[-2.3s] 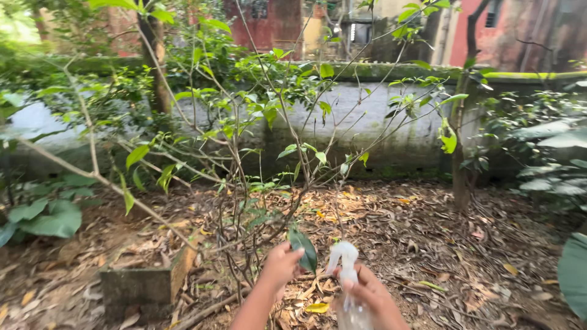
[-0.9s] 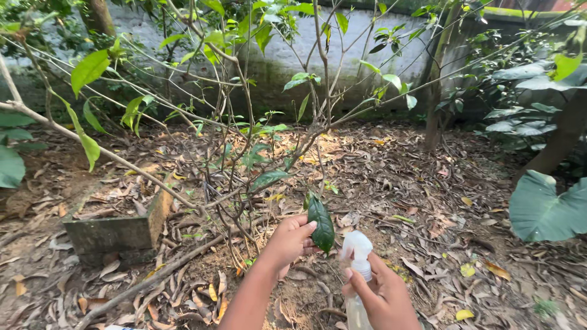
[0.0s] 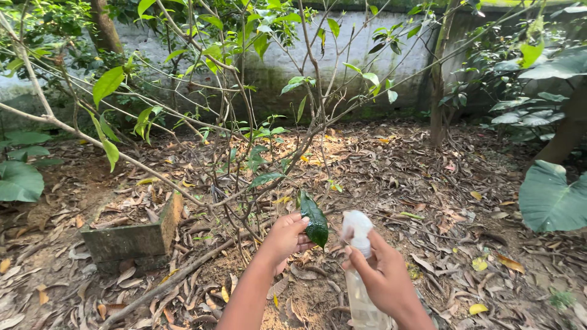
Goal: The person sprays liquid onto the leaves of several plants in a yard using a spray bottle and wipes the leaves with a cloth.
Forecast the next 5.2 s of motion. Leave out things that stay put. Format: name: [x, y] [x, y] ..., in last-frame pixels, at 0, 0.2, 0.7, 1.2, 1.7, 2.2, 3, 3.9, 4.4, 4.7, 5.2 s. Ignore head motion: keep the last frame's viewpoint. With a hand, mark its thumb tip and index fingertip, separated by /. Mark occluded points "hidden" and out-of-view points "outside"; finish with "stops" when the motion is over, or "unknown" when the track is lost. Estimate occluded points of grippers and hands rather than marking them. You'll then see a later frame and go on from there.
clear spray bottle with white nozzle: [363, 277] [361, 269] [354, 256] [349, 256] [349, 253] [348, 251] [351, 247] [355, 229] [364, 245] [358, 247] [366, 243]
left hand: [307, 219]/[317, 221] [306, 220]/[317, 219] [306, 216]/[312, 210] [305, 217]/[311, 209] [306, 219]/[301, 199] [306, 221]/[302, 197] [305, 224]/[299, 200] [298, 162]/[301, 160] [322, 208]/[323, 184] [325, 209]/[326, 185] [327, 209]/[327, 189]
right hand: [351, 251]/[347, 239] [344, 240]/[343, 236] [339, 228]/[339, 227] [338, 226]/[330, 211] [337, 221]/[329, 211] [332, 219]/[328, 210] [335, 213]/[338, 216] [349, 206]/[347, 200] [358, 228]/[358, 221] [348, 244]/[352, 233] [348, 237]/[357, 228]

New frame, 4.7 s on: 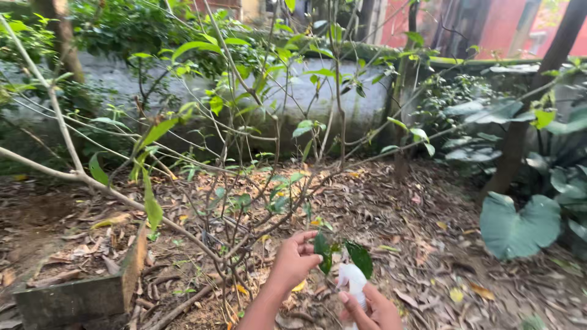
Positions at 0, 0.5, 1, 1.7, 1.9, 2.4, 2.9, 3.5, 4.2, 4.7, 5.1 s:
clear spray bottle with white nozzle: [353, 299] [357, 293] [357, 300] [353, 292] [347, 287] [344, 291] [361, 295] [382, 293] [342, 289] [333, 282] [334, 279]
left hand: [318, 260]/[317, 234] [321, 261]/[318, 238] [317, 261]/[317, 237] [307, 266]/[309, 245] [304, 268]/[305, 247] [299, 272]/[301, 249] [275, 226]/[277, 223] [304, 221]/[297, 217] [293, 254]/[287, 247] [287, 262]/[281, 257] [280, 267]/[278, 258]
right hand: [343, 297]/[345, 284] [339, 287]/[347, 275] [344, 296]/[354, 290] [340, 288]/[344, 281] [335, 285]/[343, 272] [330, 280]/[334, 277] [355, 276]/[350, 271] [373, 282]/[369, 277] [332, 270]/[331, 267] [325, 271]/[326, 269] [324, 269]/[327, 268]

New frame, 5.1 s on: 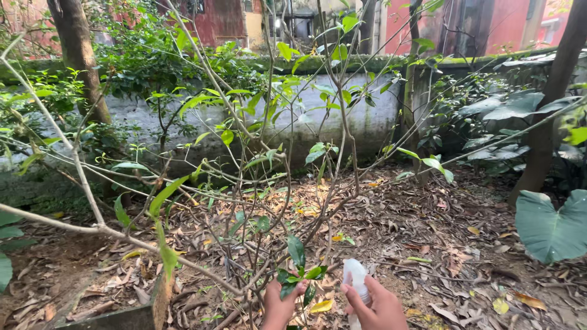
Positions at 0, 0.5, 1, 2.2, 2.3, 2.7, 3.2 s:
clear spray bottle with white nozzle: [357, 296] [345, 293] [349, 298] [353, 307] [351, 307] [351, 307] [366, 306]
left hand: [300, 286]/[298, 277] [307, 288]/[302, 272] [301, 289]/[290, 271] [312, 269]/[312, 262] [312, 271]/[312, 263] [312, 273]/[313, 267] [313, 277]/[312, 268]
right hand: [345, 286]/[349, 285] [334, 275]/[337, 277] [332, 263]/[335, 265] [340, 285]/[343, 288] [338, 286]/[341, 284] [339, 283]/[342, 285] [353, 278]/[353, 280]

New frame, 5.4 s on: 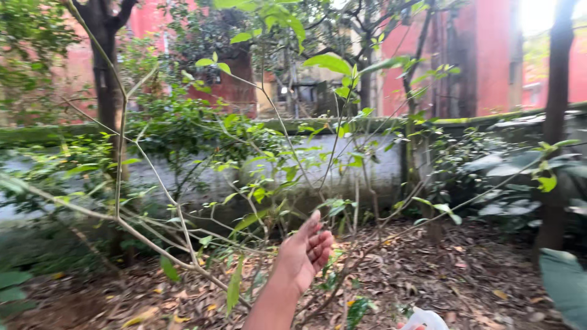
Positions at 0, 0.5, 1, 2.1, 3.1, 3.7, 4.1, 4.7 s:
left hand: [312, 216]/[320, 225] [362, 250]/[342, 231] [282, 225]/[314, 233] [402, 286]/[395, 273] [384, 287]/[375, 278] [381, 272]/[370, 266] [381, 266]/[371, 261] [378, 271]/[379, 270]

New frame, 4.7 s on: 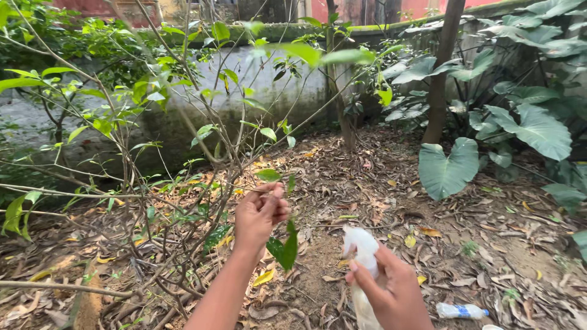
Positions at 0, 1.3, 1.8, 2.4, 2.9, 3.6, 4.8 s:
clear spray bottle with white nozzle: [365, 284] [335, 257] [327, 251] [324, 236] [303, 200] [260, 176] [393, 206]
left hand: [278, 191]/[281, 189] [271, 202]/[284, 205] [275, 205]/[287, 210] [271, 205]/[280, 211] [229, 194]/[221, 195] [89, 97]/[80, 81] [226, 137]/[241, 125]
right hand: [357, 267]/[353, 251] [316, 232]/[324, 229] [302, 224]/[314, 220] [303, 215]/[314, 209] [289, 182]/[287, 166] [239, 151]/[237, 144] [390, 185]/[379, 167]

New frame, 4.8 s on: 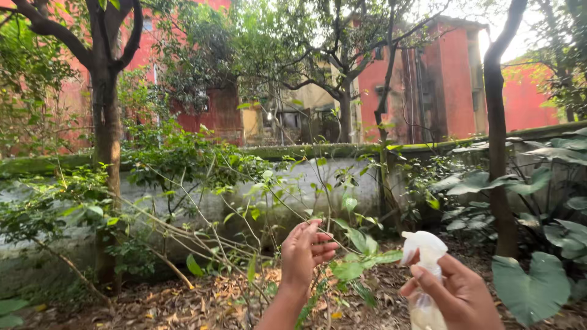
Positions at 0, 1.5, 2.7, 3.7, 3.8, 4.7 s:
clear spray bottle with white nozzle: [425, 289] outside outside outside outside outside
left hand: [311, 228]/[318, 222] [326, 298]/[321, 279] [340, 278]/[336, 271] [354, 267]/[347, 266] [355, 268]/[349, 266] [370, 271]/[361, 271]
right hand: [420, 271]/[413, 259] outside outside/[400, 324] [416, 314]/[402, 314] [428, 308]/[410, 307] outside/[423, 322]

